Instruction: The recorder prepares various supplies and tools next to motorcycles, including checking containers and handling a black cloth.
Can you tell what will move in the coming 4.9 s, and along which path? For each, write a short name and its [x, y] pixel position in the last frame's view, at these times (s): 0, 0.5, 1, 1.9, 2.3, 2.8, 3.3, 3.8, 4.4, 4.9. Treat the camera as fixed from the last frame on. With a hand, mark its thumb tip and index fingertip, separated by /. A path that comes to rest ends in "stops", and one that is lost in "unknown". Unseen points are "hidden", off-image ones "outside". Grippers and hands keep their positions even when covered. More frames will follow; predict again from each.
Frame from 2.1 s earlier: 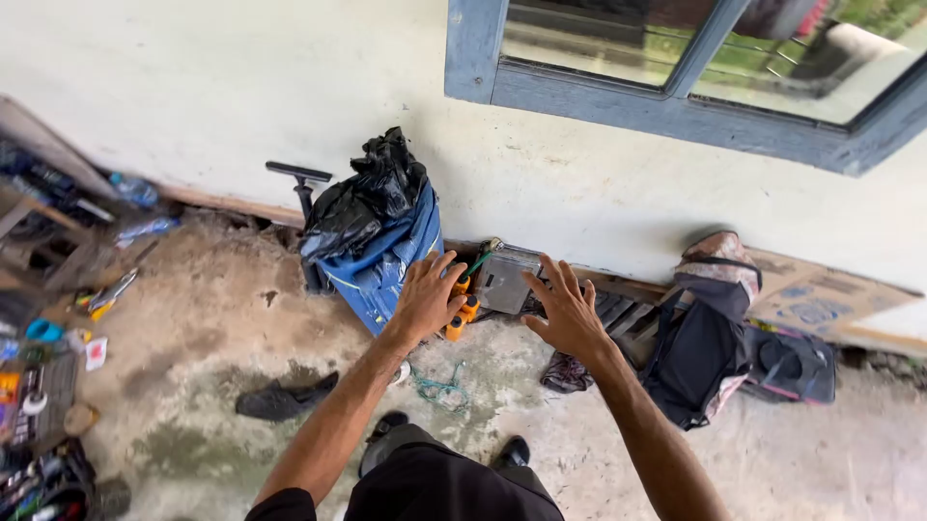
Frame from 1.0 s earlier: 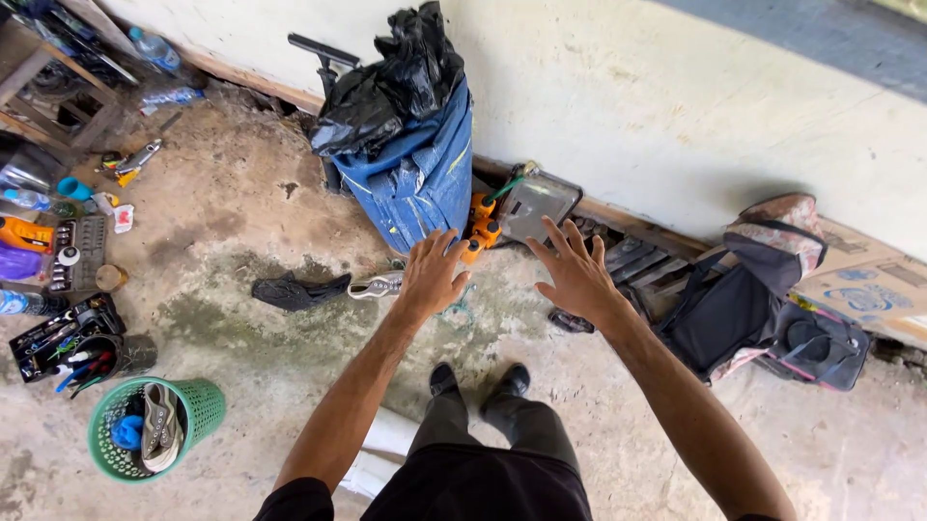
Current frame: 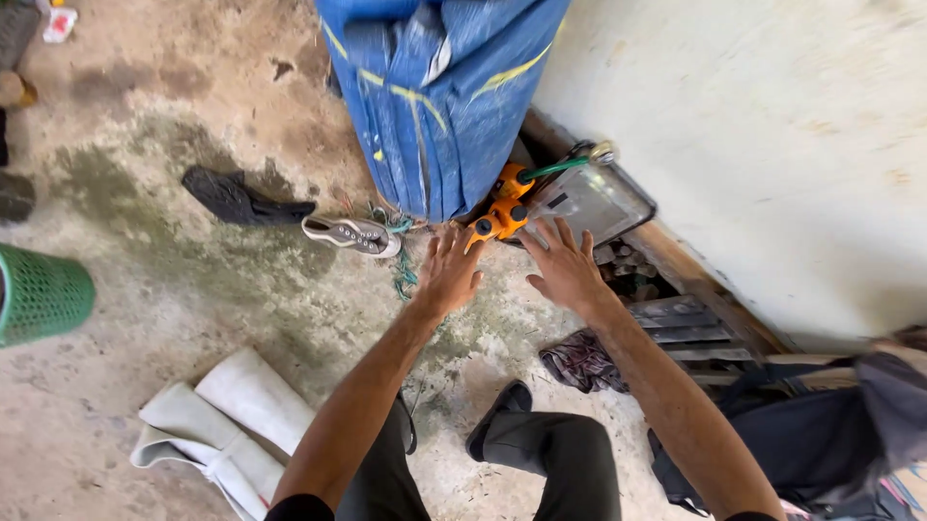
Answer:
orange oil bottle with black label: [479, 232] [479, 232] [498, 243] [495, 253] [460, 279] [419, 274] [381, 275] [333, 297] [265, 319] [226, 339]
left hand: [480, 275]/[480, 236] [470, 258]/[474, 232] [493, 256]/[485, 221] [488, 268]/[486, 235] [465, 278]/[460, 247] [419, 285]/[402, 245] [382, 283]/[364, 246] [340, 306]/[322, 272] [279, 329]/[254, 298] [236, 343]/[207, 315]
right hand: [531, 285]/[519, 234] [508, 264]/[500, 226] [496, 260]/[497, 219] [493, 262]/[485, 232] [473, 278]/[461, 250] [429, 280]/[416, 248] [391, 280]/[376, 255] [349, 298]/[330, 272] [288, 315]/[260, 292] [246, 330]/[217, 302]

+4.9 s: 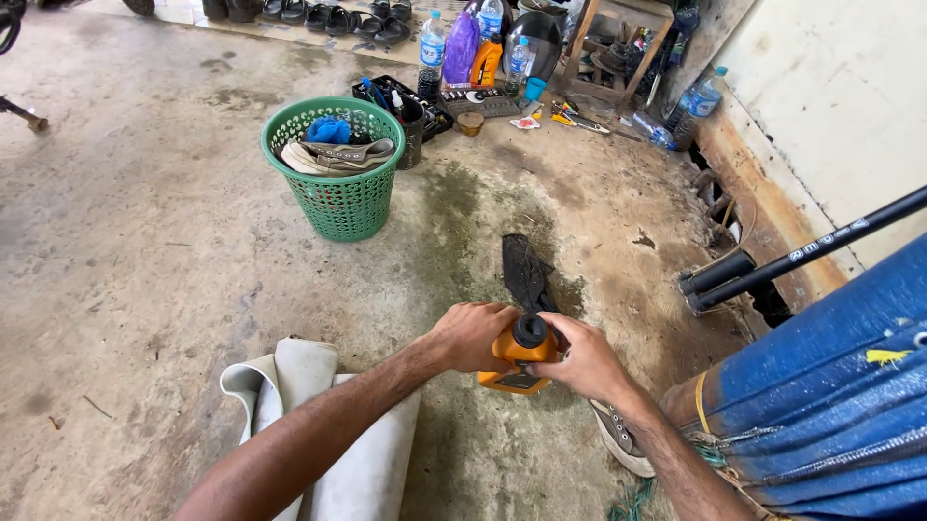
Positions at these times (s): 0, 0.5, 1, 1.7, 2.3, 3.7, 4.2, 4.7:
orange oil bottle with black label: [521, 356] [448, 331] [383, 317] [342, 306] [330, 308] [316, 321] stops
left hand: [508, 372]/[516, 317] [435, 345]/[439, 294] [374, 330]/[370, 289] [326, 316]/[326, 281] [316, 318]/[312, 284] [419, 327]/[427, 284] [526, 341]/[537, 301] [670, 391]/[686, 357]
right hand: [531, 371]/[539, 316] [453, 340]/[454, 296] [387, 323]/[381, 287] [344, 309]/[343, 279] [338, 313]/[331, 277] [478, 314]/[465, 268] [591, 326]/[586, 275] [753, 394]/[763, 333]

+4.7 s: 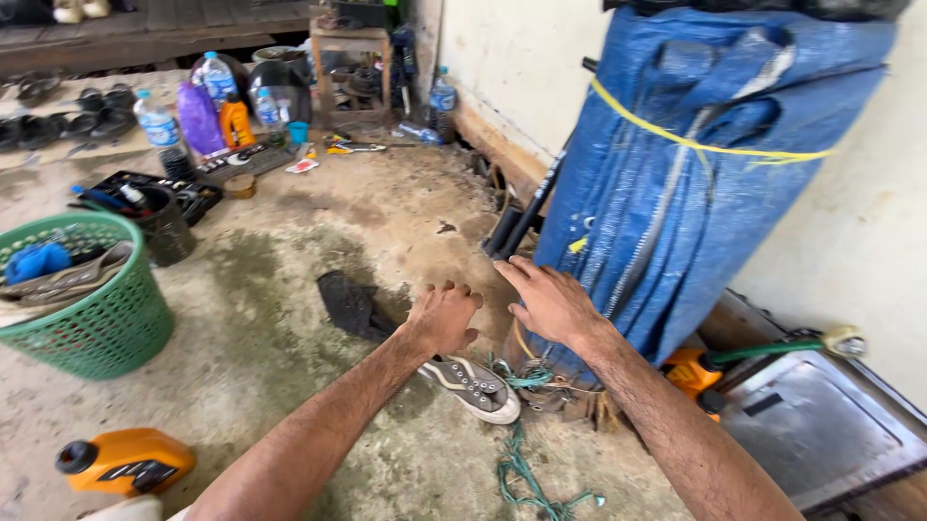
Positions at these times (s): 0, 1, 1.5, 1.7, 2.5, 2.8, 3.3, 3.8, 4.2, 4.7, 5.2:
orange oil bottle with yellow label: [707, 407] [707, 407] [707, 407] [707, 407] [707, 407] [707, 407] [713, 430] [715, 432] [713, 428] [708, 430] [709, 441]
left hand: [471, 339]/[472, 306] [735, 392]/[722, 355] [730, 423]/[719, 394] [713, 432]/[701, 398] [724, 440]/[734, 390] [722, 435]/[722, 388] [712, 437]/[724, 397] [711, 444]/[736, 402] [722, 447]/[739, 399] [709, 437]/[724, 395] [690, 428]/[706, 397]
right hand: [516, 310]/[501, 262] [801, 379]/[815, 330] [811, 410]/[818, 371] [790, 423]/[794, 384] [769, 441]/[773, 410] [769, 445]/[773, 414] [749, 452]/[751, 419] [714, 452]/[726, 408] [714, 444]/[726, 406] [721, 444]/[726, 410] [725, 447]/[730, 415]

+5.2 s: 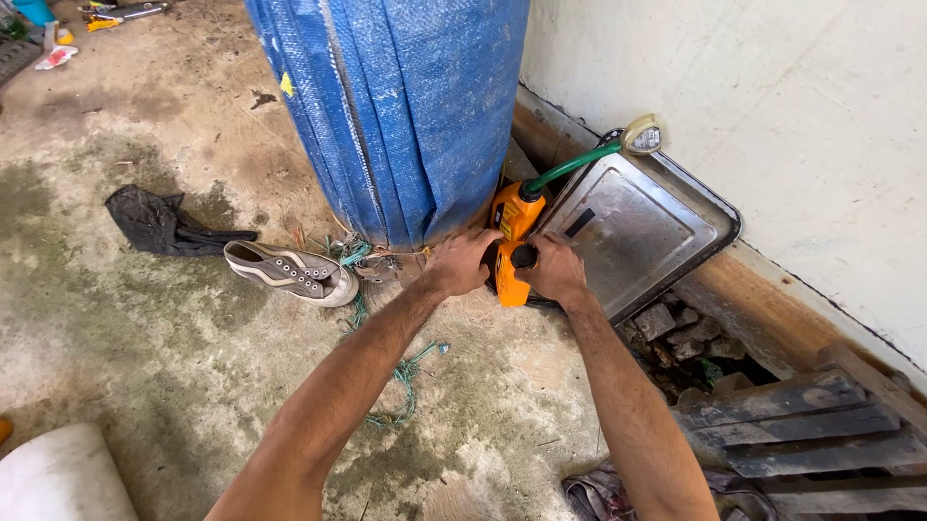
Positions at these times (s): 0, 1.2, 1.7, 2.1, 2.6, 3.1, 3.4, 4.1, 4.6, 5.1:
orange oil bottle with yellow label: [513, 275] [469, 304] [435, 310] [405, 317] [366, 316] [302, 311] [261, 317] [155, 329] [106, 337] [81, 338]
left hand: [481, 269]/[497, 233] [443, 322]/[459, 265] [417, 334]/[416, 282] [391, 344]/[385, 292] [351, 336]/[343, 295] [283, 333]/[279, 289] [244, 337]/[233, 297] [147, 346]/[122, 318] [99, 351]/[68, 330] [69, 359]/[39, 334]
right hand: [520, 278]/[528, 245] [485, 311]/[467, 278] [443, 317]/[423, 288] [418, 323]/[393, 297] [377, 315]/[352, 292] [334, 301]/[281, 252] [303, 316]/[264, 257] [230, 327]/[190, 284] [183, 346]/[149, 304] [112, 361]/[85, 309]

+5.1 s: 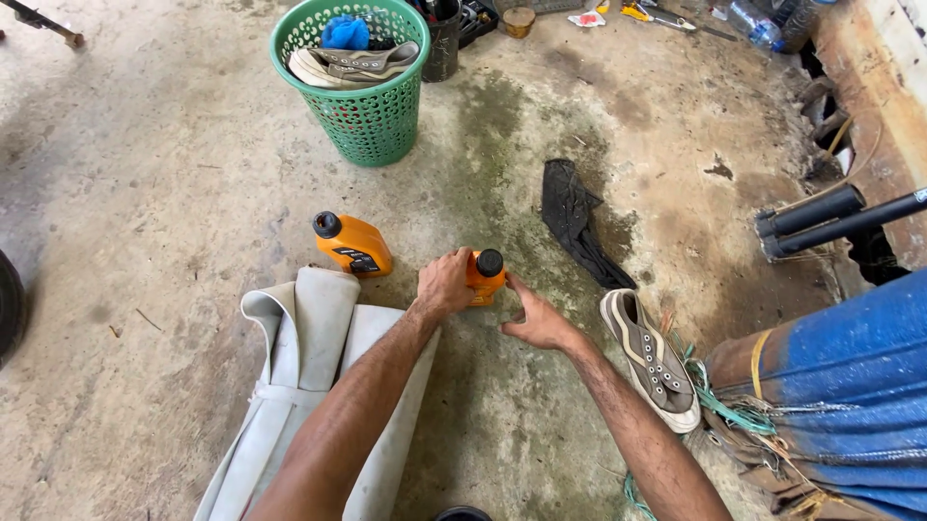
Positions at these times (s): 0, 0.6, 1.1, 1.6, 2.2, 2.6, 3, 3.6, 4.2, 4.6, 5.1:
orange oil bottle with yellow label: [484, 279] [467, 270] [465, 265] [438, 274] stops
left hand: [469, 292]/[469, 257] [454, 284]/[449, 245] [452, 281]/[443, 225] [456, 241]/[445, 198] [553, 230]/[561, 218] [653, 270]/[656, 262] [775, 354]/[767, 345] outside outside outside outside
right hand: [500, 328]/[510, 268] [472, 307]/[486, 247] [477, 305]/[493, 247] [508, 279]/[524, 219] [597, 281]/[613, 217] [702, 324]/[731, 262] [830, 405]/[861, 348] outside outside outside outside

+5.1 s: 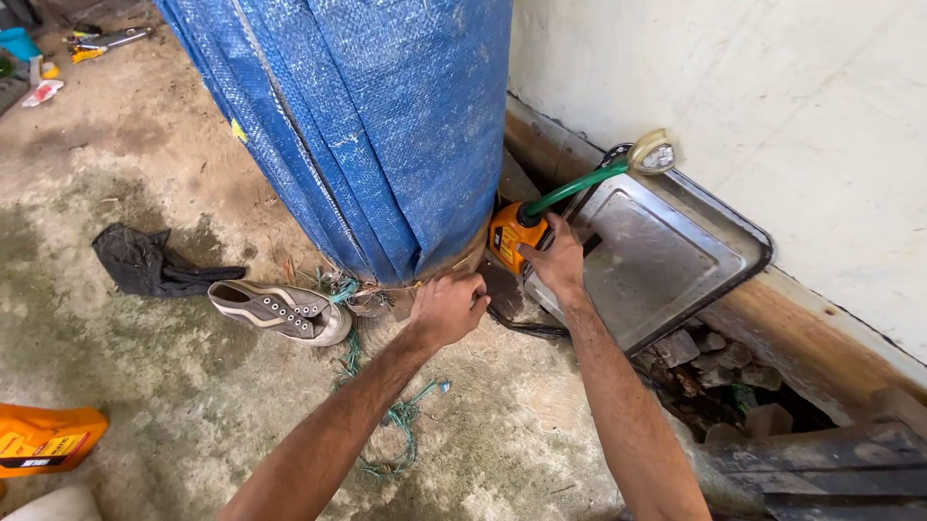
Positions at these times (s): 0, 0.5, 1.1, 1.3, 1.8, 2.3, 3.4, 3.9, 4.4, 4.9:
orange bottle with green hose and funnel: [517, 237] [518, 236] [516, 239] [515, 237] [517, 232] [513, 250] [516, 288] [504, 312] [465, 340] [427, 350]
left hand: [485, 302]/[476, 297] [469, 304]/[464, 300] [440, 304]/[438, 302] [431, 307]/[427, 306] [425, 308]/[420, 307] [425, 311]/[420, 312] [448, 318]/[445, 309] [456, 330]/[454, 297] [437, 354]/[450, 288] [405, 372]/[414, 311]
right hand: [518, 246]/[550, 214] [514, 243]/[547, 205] [516, 248]/[540, 222] [515, 247]/[540, 221] [515, 240]/[540, 224] [510, 248]/[539, 230] [518, 289]/[545, 260] [509, 319]/[532, 281] [464, 356]/[473, 306] [425, 377]/[421, 322]

